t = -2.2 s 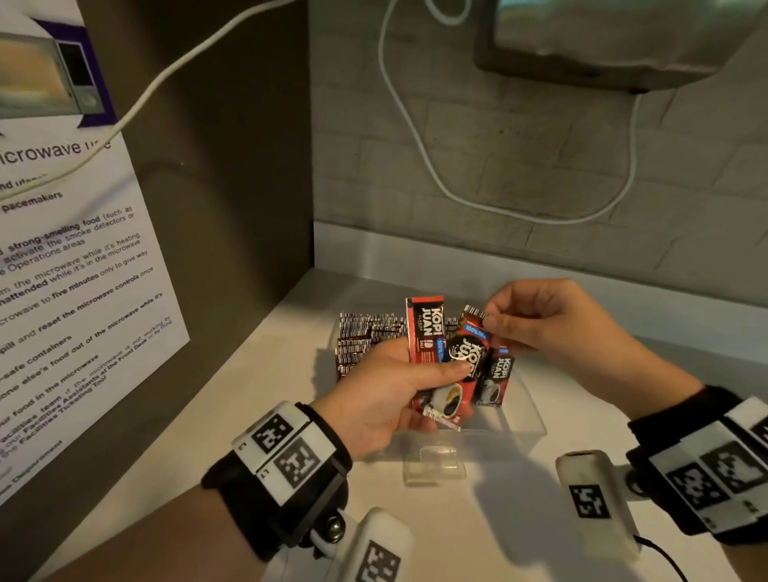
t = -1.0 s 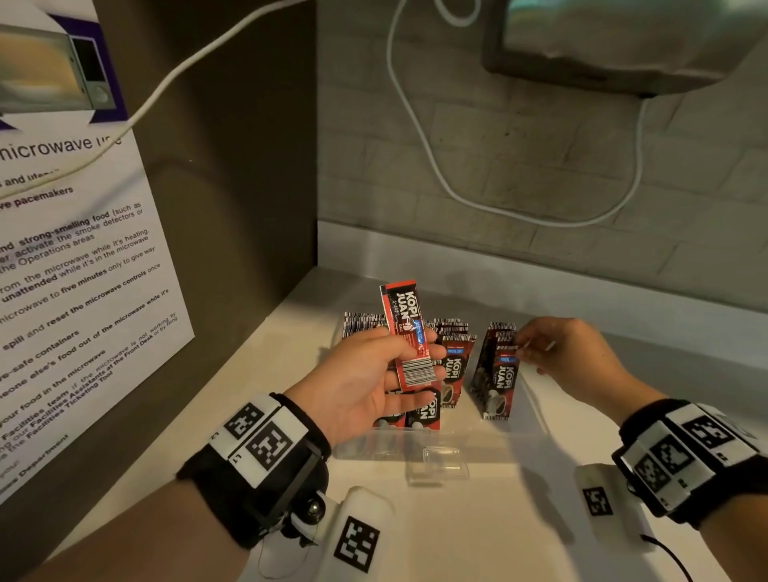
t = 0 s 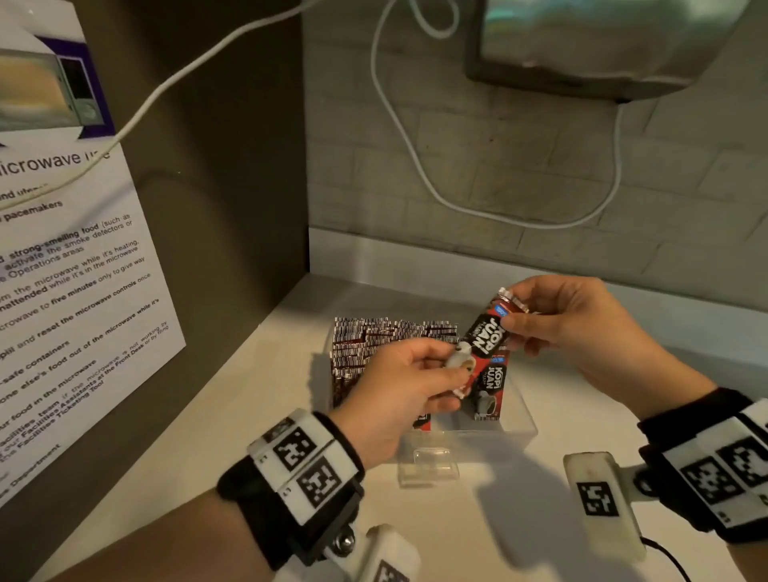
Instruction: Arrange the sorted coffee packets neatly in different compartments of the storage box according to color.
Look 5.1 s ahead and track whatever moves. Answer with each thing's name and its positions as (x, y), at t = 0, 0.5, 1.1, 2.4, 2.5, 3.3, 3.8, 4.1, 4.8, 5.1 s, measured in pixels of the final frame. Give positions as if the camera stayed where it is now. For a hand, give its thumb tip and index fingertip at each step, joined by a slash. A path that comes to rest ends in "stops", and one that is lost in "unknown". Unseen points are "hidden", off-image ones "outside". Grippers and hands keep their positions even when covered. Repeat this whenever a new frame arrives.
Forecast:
red and black coffee packet: (482, 340) (510, 357) hidden hidden hidden hidden hidden (493, 407) stops
small bunch of red and black coffee packets: (440, 331) (440, 331) (440, 331) (440, 331) (440, 331) (440, 331) (440, 331) (440, 331) (439, 376) (438, 374)
left hand: (472, 374)/(474, 358) (497, 318)/(516, 349) (496, 307)/(489, 348) (503, 315)/(485, 347) (506, 310)/(481, 343) (507, 306)/(486, 348) (503, 305)/(484, 341) (536, 307)/(520, 347) (339, 319)/(363, 347) (336, 314)/(378, 350)
right hand: (499, 322)/(499, 307) (509, 370)/(501, 361) (484, 421)/(485, 369) (488, 394)/(492, 355) (489, 397)/(499, 338) (491, 405)/(483, 382) (498, 406)/(494, 357) (514, 333)/(522, 292) (441, 347)/(424, 318) (442, 342)/(428, 327)

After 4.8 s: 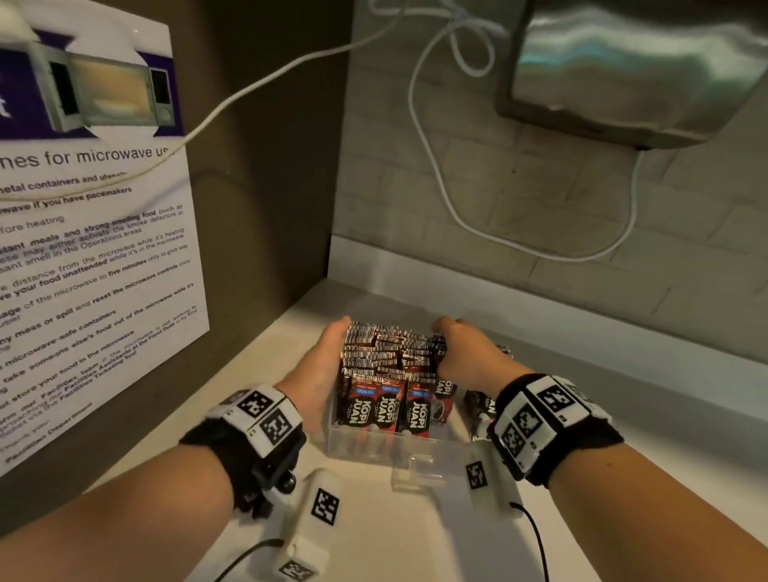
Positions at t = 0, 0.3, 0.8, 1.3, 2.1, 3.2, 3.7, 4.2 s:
small bunch of red and black coffee packets: (443, 382) (444, 380) (449, 370) (516, 349) (513, 388) (475, 401) stops
left hand: (354, 322)/(373, 351) (352, 317)/(386, 356) (339, 307)/(361, 327) (480, 316)/(476, 309) (493, 330)/(529, 370) (462, 324)/(487, 370) (452, 327)/(477, 373) (479, 321)/(492, 368)
right hand: (447, 361)/(433, 332) (448, 356)/(436, 340) (461, 353)/(449, 329) (527, 345)/(525, 308) (497, 413)/(488, 372) (459, 445)/(455, 391) (443, 440)/(455, 379) (440, 432)/(458, 371)

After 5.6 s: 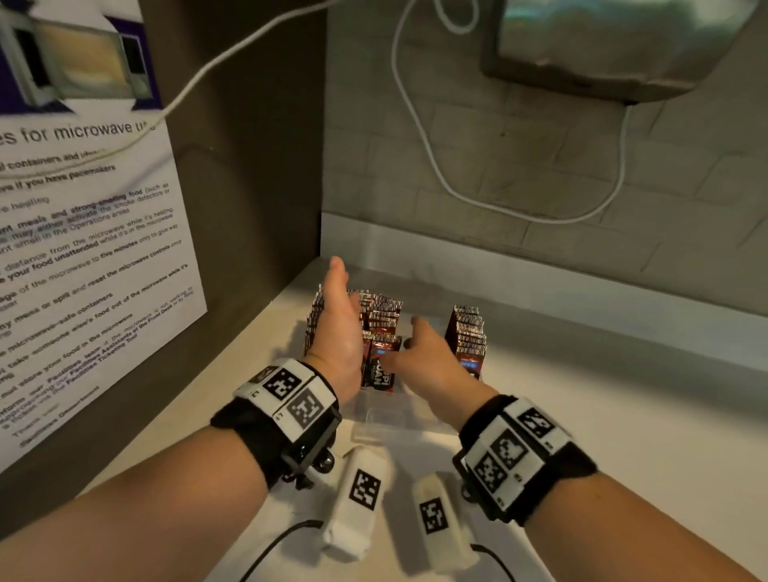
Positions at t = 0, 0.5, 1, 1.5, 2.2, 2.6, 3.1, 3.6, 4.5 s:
row of red and black coffee packets: (383, 341) (388, 339) (389, 342) (392, 336) (412, 334) (413, 337) (418, 335) (421, 337) (427, 336)
left hand: (341, 256)/(351, 267) (368, 239)/(370, 266) (379, 238)/(381, 273) (395, 230)/(386, 276) (416, 243)/(412, 289) (401, 270)/(424, 293) (412, 277)/(407, 296) (418, 286)/(441, 300) (427, 283)/(440, 301)
right hand: (381, 355)/(396, 326) (375, 375)/(380, 335) (384, 380)/(383, 318) (359, 371)/(400, 310) (385, 351)/(432, 312) (402, 368)/(429, 316) (391, 357)/(430, 309) (403, 355)/(440, 312) (410, 360)/(432, 334)

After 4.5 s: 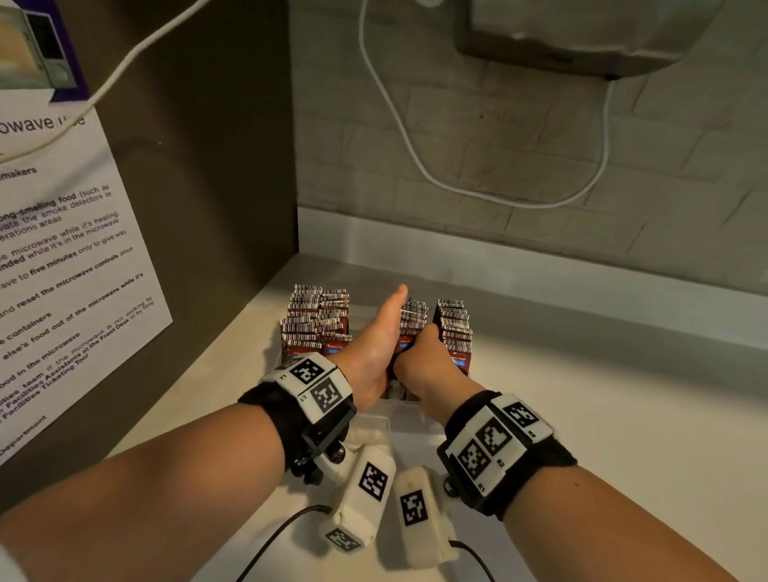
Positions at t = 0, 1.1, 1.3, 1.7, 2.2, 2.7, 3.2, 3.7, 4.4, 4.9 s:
row of red and black coffee packets: (334, 324) (334, 324) (334, 324) (334, 324) (334, 324) (334, 324) (334, 324) (334, 324) (320, 336) (325, 336)
left hand: (406, 281)/(422, 297) (403, 280)/(397, 284) (407, 278)/(399, 283) (408, 281)/(416, 298) (408, 275)/(412, 296) (398, 268)/(396, 284) (289, 269)/(287, 249) (306, 348)/(325, 326) (305, 328)/(295, 273) (336, 316)/(332, 304)
right hand: (394, 360)/(416, 331) (387, 357)/(420, 319) (381, 353)/(427, 305) (378, 350)/(428, 302) (372, 347)/(425, 298) (397, 347)/(430, 278) (368, 329)/(359, 308) (338, 348)/(331, 333) (321, 357)/(357, 299) (330, 356)/(356, 318)

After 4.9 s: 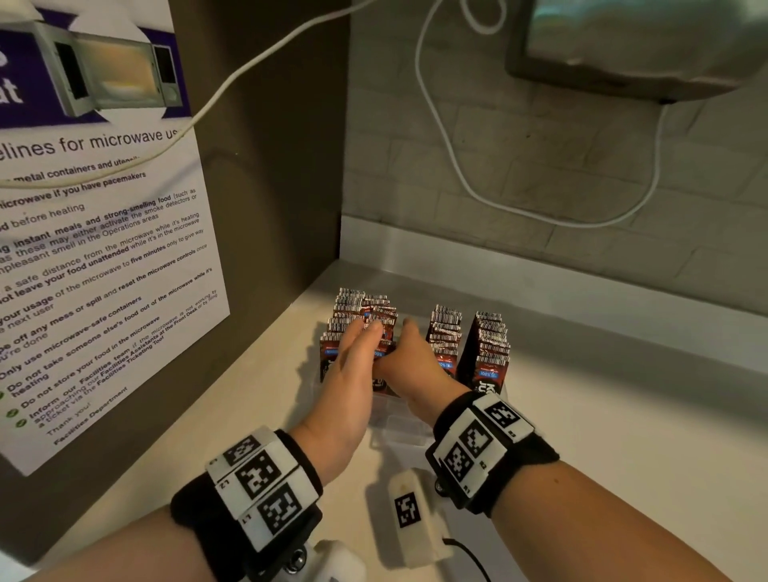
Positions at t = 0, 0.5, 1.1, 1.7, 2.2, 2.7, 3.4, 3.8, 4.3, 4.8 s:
row of red and black coffee packets: (380, 334) (383, 335) (388, 333) (388, 331) (391, 334) (394, 331) (401, 324) (397, 330) (397, 336) (379, 320)
left hand: (387, 317)/(377, 307) (367, 305)/(389, 327) (379, 284)/(394, 320) (382, 275)/(394, 321) (385, 280)/(396, 330) (387, 278)/(394, 320) (393, 282)/(392, 322) (389, 280)/(391, 312) (390, 277)/(389, 308) (321, 235)/(326, 245)
right hand: (370, 357)/(395, 324) (367, 363)/(387, 330) (368, 358)/(381, 328) (383, 364)/(386, 325) (380, 363)/(385, 324) (378, 365)/(394, 314) (371, 357)/(419, 305) (377, 354)/(418, 308) (377, 352)/(416, 308) (406, 303)/(426, 254)

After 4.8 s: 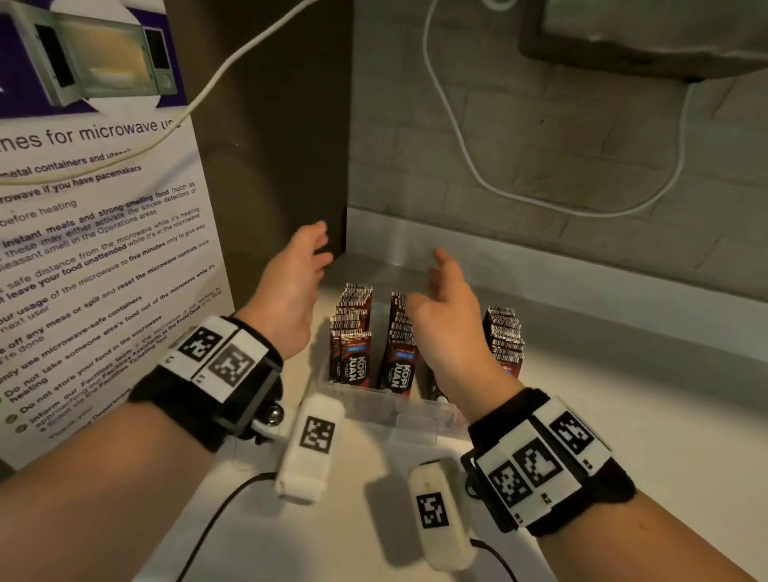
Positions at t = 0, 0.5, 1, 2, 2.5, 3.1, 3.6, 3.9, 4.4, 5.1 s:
left hand: (326, 229)/(331, 239) (334, 304)/(366, 336) (336, 284)/(376, 311) (334, 273)/(372, 302) (356, 327)/(353, 312) (346, 320)/(359, 321) (339, 299)/(361, 323) (313, 269)/(318, 275) (391, 256)/(394, 285) (398, 272)/(415, 303)
right hand: (415, 300)/(437, 248) (315, 342)/(352, 301) (328, 352)/(346, 322) (322, 278)/(337, 300) (345, 281)/(336, 309) (339, 276)/(334, 307) (347, 281)/(322, 315) (360, 264)/(355, 286) (428, 288)/(415, 313) (405, 276)/(399, 305)

